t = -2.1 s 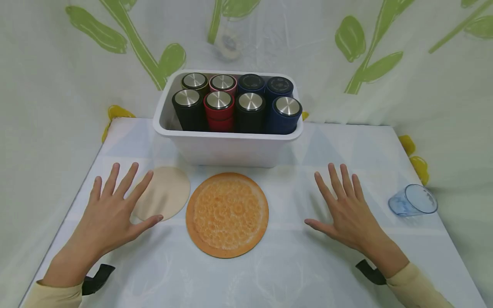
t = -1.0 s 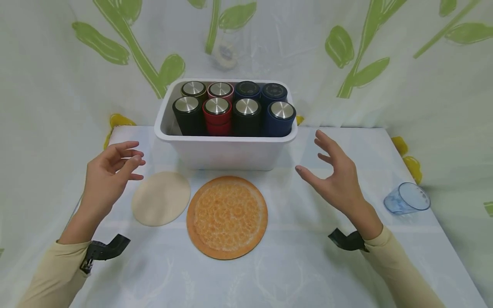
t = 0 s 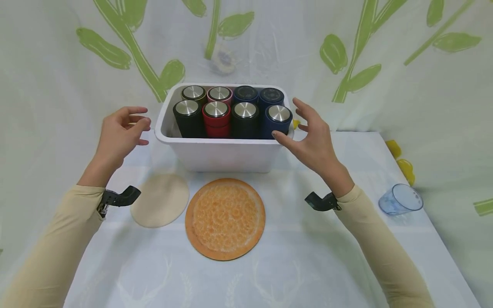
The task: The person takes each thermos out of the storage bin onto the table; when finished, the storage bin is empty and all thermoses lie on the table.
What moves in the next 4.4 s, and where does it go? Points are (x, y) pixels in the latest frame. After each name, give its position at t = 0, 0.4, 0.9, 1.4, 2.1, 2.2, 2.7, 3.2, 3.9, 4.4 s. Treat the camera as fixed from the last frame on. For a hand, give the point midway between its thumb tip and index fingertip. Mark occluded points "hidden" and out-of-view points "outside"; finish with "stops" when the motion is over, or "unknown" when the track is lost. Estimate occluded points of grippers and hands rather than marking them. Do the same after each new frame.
navy thermos with silver top: (277, 122) (277, 122) (276, 122) (276, 122) (277, 115) (278, 112) (280, 105) (288, 93) (314, 65) (341, 54)
left hand: (146, 114) (151, 107) (162, 104) stops
right hand: (283, 116) (274, 112) (271, 114) (269, 114) (271, 103) (272, 99) (274, 86) (286, 60) (331, 10) outside

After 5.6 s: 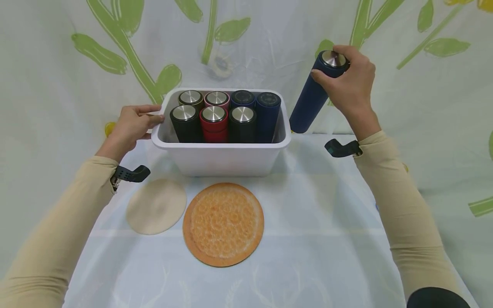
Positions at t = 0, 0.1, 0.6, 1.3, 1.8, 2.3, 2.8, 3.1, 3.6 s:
navy thermos with silver top: (314, 92) (312, 97) (305, 109) (300, 115) stops
right hand: (323, 57) (320, 62) (308, 81) (302, 89) (301, 89) (304, 87) (305, 83) (304, 81) (295, 78)

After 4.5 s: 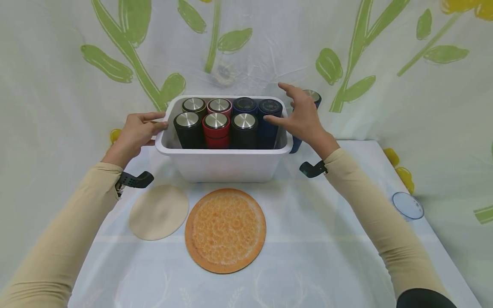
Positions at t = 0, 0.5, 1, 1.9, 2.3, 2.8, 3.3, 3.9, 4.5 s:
navy thermos with black top: (268, 123) (268, 123) (267, 122) (270, 121) (272, 118) (274, 113) (278, 106) (284, 97) (300, 89)
right hand: (271, 100) (264, 106) (262, 108) (265, 104) (267, 98) (270, 89) (275, 81) (285, 73) (309, 65)

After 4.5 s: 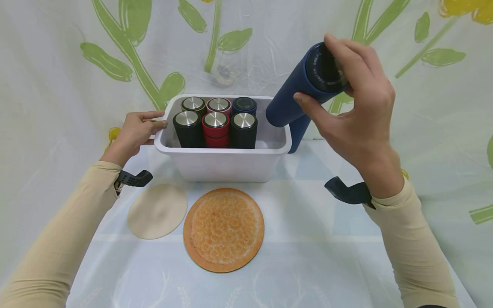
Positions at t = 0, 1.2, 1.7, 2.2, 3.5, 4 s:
navy thermos with black top: (300, 88) (338, 91) (344, 97) (348, 103) (332, 119) (328, 124)
right hand: (310, 65) (353, 66) (357, 71) (360, 77) (340, 94) (336, 100)

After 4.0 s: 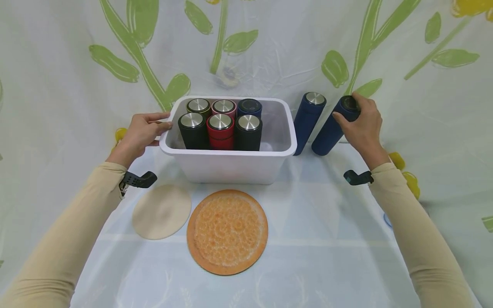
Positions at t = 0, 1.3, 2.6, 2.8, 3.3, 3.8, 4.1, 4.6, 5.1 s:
right hand: (343, 102) (337, 100) (345, 91) (343, 90) (339, 93) (322, 94) (310, 98) (298, 107) (288, 113)

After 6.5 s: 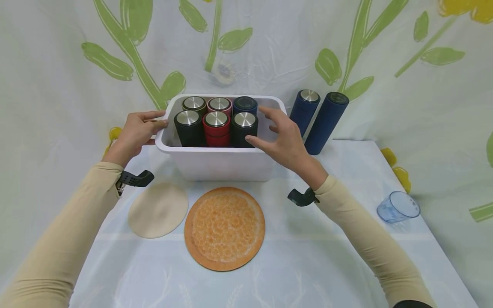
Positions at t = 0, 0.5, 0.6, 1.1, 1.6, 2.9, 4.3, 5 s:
black thermos with silver top: (244, 130) (244, 130) (244, 130) (244, 130) (245, 132) (250, 132) (278, 112) (294, 96)
right hand: (252, 124) (244, 124) (243, 124) (238, 123) (239, 125) (245, 126) (282, 93) (305, 76)

